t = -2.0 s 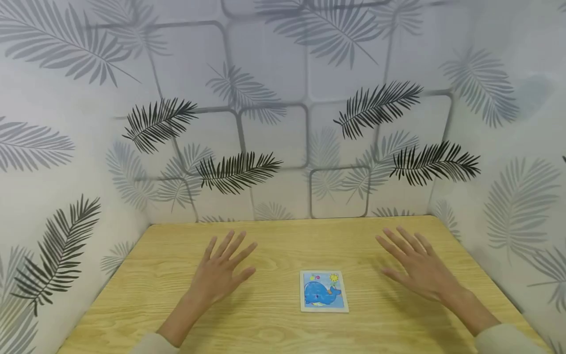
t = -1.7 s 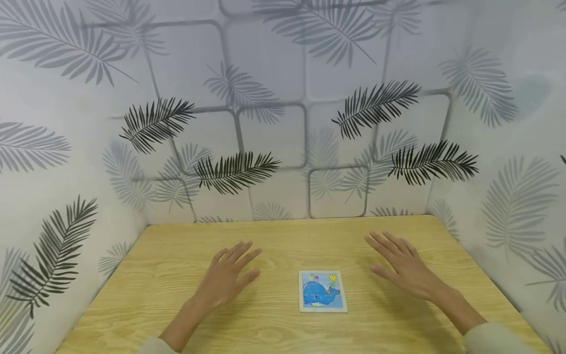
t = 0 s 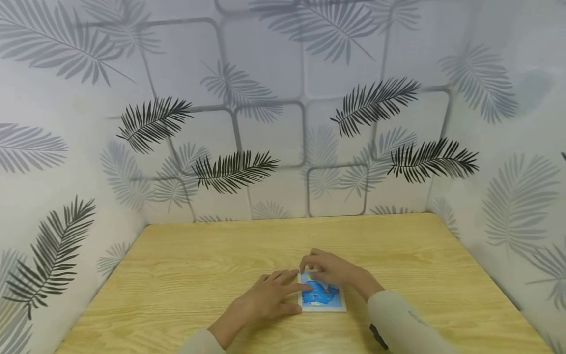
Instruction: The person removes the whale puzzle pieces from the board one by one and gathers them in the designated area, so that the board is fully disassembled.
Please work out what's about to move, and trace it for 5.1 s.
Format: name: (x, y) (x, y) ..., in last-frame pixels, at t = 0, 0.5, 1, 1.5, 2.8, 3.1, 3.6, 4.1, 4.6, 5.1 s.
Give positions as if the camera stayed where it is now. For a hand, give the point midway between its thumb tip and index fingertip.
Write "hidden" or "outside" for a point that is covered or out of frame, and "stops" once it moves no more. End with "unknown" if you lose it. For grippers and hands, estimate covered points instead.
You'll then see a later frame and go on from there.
light blue corner puzzle piece: (307, 277) (306, 277) (307, 276) (307, 276) (332, 264) (344, 264) (360, 272) (364, 277) stops
right hand: (306, 266) (305, 266) (308, 265) (308, 269) (330, 256) (341, 256) (357, 264) (359, 268) (351, 259) (337, 258)

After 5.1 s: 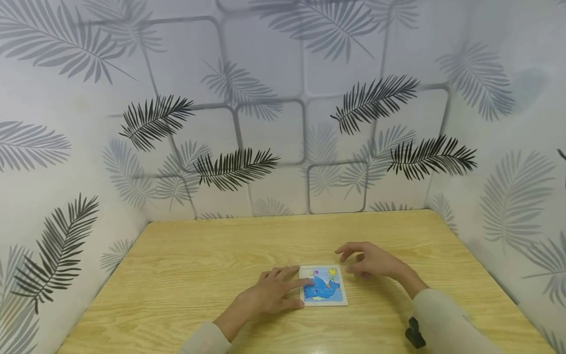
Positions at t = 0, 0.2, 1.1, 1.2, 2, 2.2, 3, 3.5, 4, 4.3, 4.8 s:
puzzle piece with pink spot: (320, 272) (320, 272) (320, 271) (320, 270) (321, 266) (327, 262) (359, 258) (376, 261) (387, 268) stops
right hand: (338, 254) (332, 256) (316, 267) (316, 267) (320, 259) (326, 256) (355, 253) (372, 254) (381, 260) (379, 265) (374, 257)

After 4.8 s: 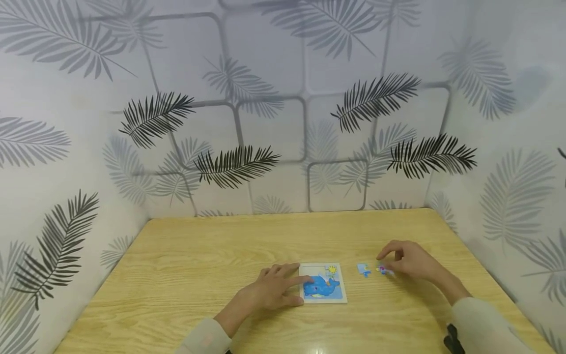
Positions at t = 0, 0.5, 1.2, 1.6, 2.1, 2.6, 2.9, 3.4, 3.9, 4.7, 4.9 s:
puzzle piece with yellow sun: (333, 269) (333, 269) (333, 269) (333, 269) (332, 269) (334, 267) (342, 263) (370, 261) (398, 266) (406, 269) (407, 270)
right hand: (374, 255) (357, 254) (339, 258) (332, 260) (329, 265) (330, 265) (340, 255) (365, 253) (392, 258) (399, 261) (396, 259)

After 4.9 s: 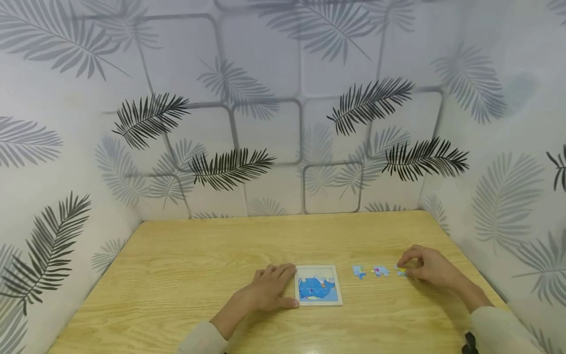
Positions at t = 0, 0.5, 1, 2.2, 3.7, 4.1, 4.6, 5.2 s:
blue whale head puzzle piece: (305, 285) (305, 285) (305, 285) (305, 284) (305, 283) (306, 282) (315, 271) (356, 273)
right hand: (392, 261) (355, 254) (330, 257) (304, 277) (303, 273) (304, 275) (313, 265) (351, 265)

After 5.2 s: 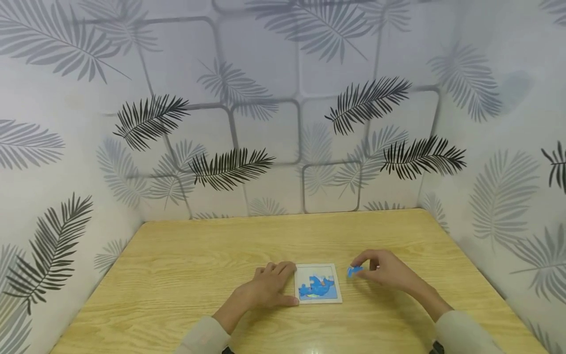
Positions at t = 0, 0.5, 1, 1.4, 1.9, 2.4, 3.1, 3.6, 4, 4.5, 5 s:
blue whale head puzzle piece: (355, 270) (364, 284) (363, 286) hidden hidden hidden hidden (365, 287) stops
blue whale body puzzle piece: (316, 283) (316, 283) (316, 283) (316, 283) (316, 283) (316, 280) (319, 275) (347, 269) (366, 268) (385, 282) (387, 287)
right hand: (350, 263) (357, 275) (356, 274) (328, 268) (313, 272) (315, 273) (318, 267) (343, 260) (363, 260) (380, 272) (379, 278)

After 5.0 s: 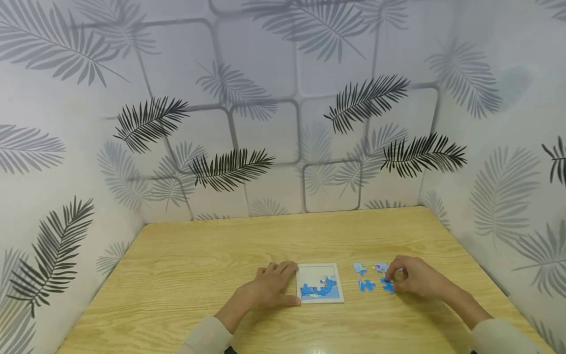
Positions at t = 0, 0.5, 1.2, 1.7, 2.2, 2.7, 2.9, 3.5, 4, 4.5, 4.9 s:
blue whale tail puzzle piece: (331, 282) (331, 282) (331, 282) (330, 282) (330, 281) (342, 272) (355, 270) (394, 272) (409, 282) (407, 283) hidden
right hand: (380, 276) (366, 265) (335, 264) (326, 273) (326, 273) (340, 265) (351, 264) (385, 266) (399, 274) (392, 269) (361, 265)

